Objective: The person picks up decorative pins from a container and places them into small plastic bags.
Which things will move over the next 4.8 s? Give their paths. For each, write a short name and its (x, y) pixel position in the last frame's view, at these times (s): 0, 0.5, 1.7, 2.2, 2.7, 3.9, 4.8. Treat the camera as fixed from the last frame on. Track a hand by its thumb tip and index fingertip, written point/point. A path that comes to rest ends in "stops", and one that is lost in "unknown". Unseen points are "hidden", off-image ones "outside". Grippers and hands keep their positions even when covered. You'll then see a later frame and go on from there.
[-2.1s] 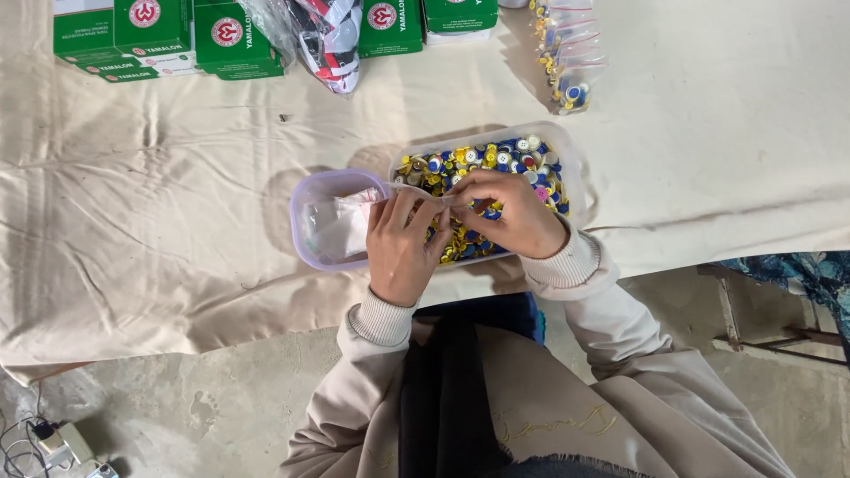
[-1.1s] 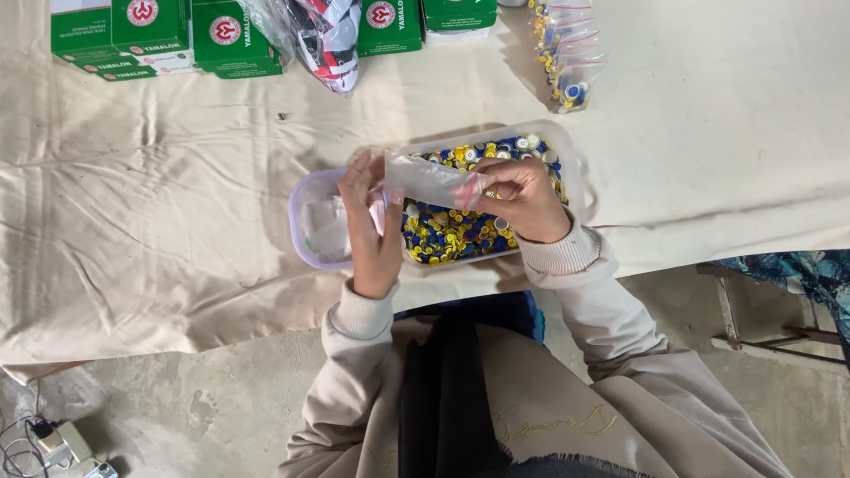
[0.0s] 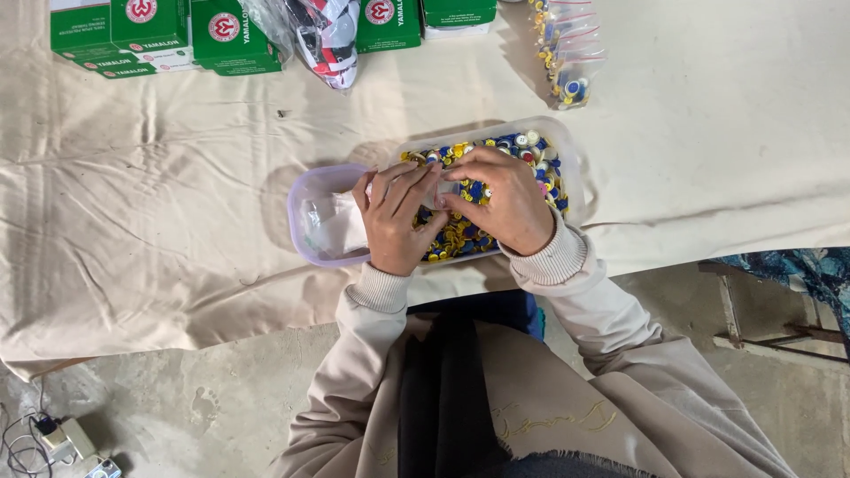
small clear zip bag: (436, 191) (416, 189) (420, 197) (419, 195) (430, 201) stops
left hand: (436, 194)/(438, 168) (437, 197)/(402, 162) (442, 207)/(413, 170) stops
right hand: (439, 193)/(448, 183) (437, 213)/(441, 203) (425, 185)/(424, 168) (445, 186)/(440, 163) (447, 185)/(447, 181) (432, 195)/(429, 172) (447, 189)/(447, 184)

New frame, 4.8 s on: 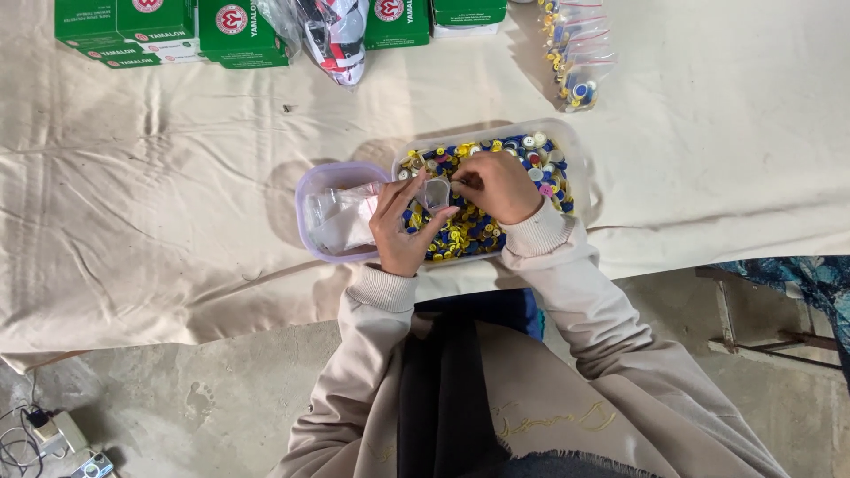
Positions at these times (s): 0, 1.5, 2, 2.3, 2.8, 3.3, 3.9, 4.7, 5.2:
right hand: (454, 186)/(454, 180) (450, 191)/(442, 175) (446, 189)/(439, 179) (439, 185)/(433, 177) (472, 194)/(472, 183) (462, 190)/(462, 192) (451, 185)/(445, 178) (434, 174)/(433, 166) (436, 172)/(432, 162)

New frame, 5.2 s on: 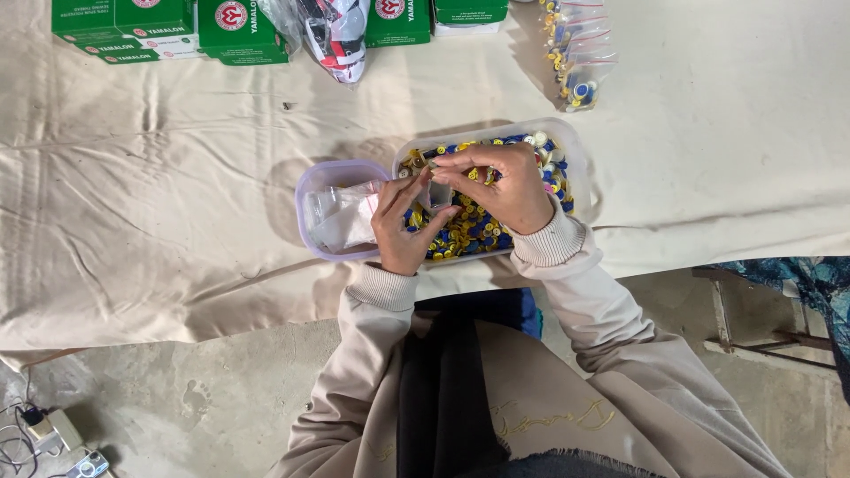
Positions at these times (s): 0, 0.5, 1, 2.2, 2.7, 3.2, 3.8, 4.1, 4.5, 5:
right hand: (438, 171)/(435, 160) (456, 198)/(454, 186) (453, 186)/(457, 185) (440, 178)/(439, 167) (439, 181)/(438, 170) (444, 187)/(442, 179) (439, 181)/(434, 177) (458, 170)/(452, 165) (451, 198)/(455, 194) (466, 173)/(462, 164)

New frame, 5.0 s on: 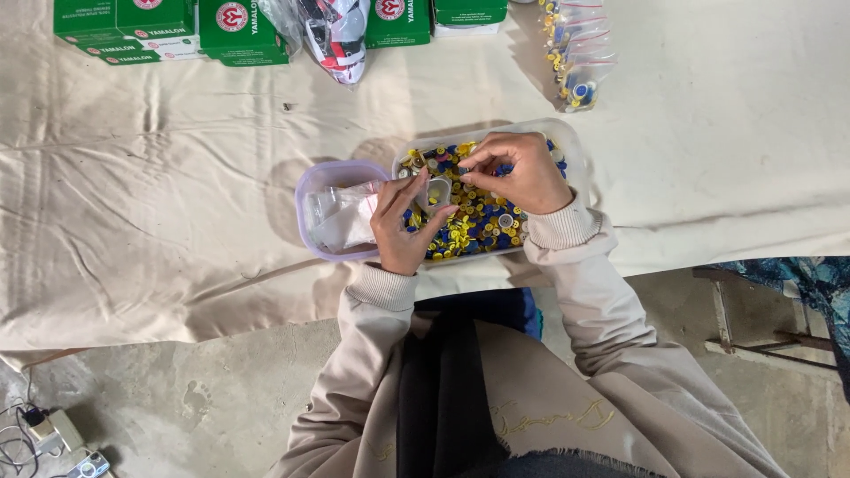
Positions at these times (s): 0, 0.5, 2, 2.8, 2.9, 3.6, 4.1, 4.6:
right hand: (465, 173)/(460, 164) (452, 186)/(450, 170) (449, 188)/(450, 189) (449, 181)/(449, 167) (447, 180)/(445, 168) (446, 184)/(439, 176) (445, 176)/(433, 165) (449, 197)/(455, 194)

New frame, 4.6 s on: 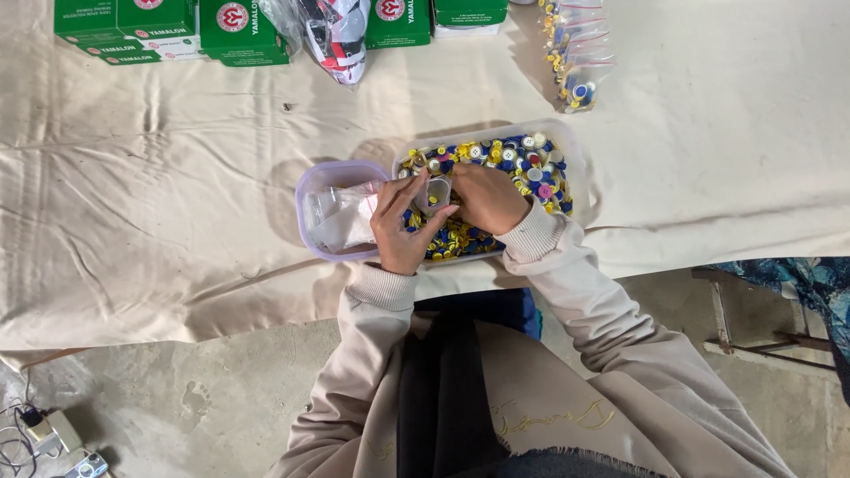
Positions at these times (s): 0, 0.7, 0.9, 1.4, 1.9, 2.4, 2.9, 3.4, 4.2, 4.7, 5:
blue and white pin: hidden (455, 174) (452, 174) (442, 180) (438, 176) hidden hidden hidden hidden hidden hidden
right hand: (448, 196)/(455, 193) (462, 172)/(457, 166) (458, 176)/(453, 166) (449, 182)/(445, 175) (446, 182)/(443, 174) (442, 178)/(442, 176) (456, 184)/(458, 178) (447, 192)/(462, 196) (441, 178)/(436, 170) (451, 164)/(446, 164) (445, 200)/(459, 204)

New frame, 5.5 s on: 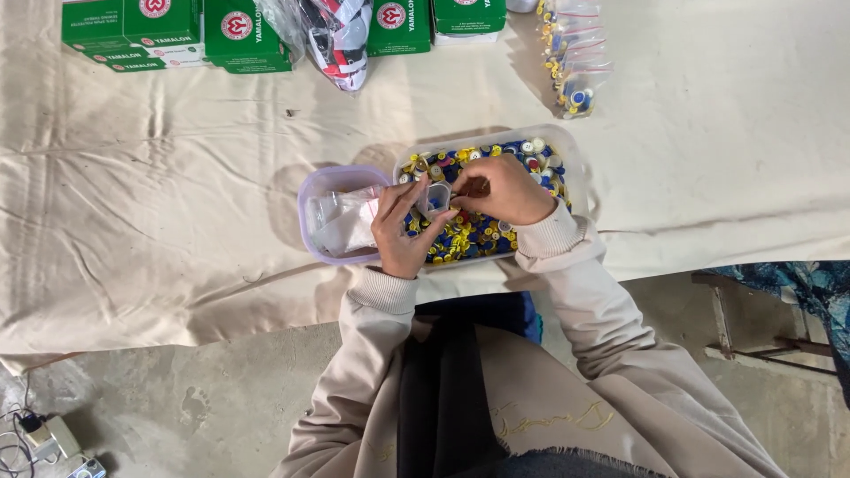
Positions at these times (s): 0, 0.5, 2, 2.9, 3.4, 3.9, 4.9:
red pin: hidden hidden hidden hidden hidden (447, 184) (435, 202)
right hand: (451, 199)/(454, 194) (448, 182)/(449, 163) (445, 188)/(441, 180) (460, 203)/(458, 203) (460, 213)/(465, 214) (454, 179)/(454, 173) (443, 192)/(441, 195)

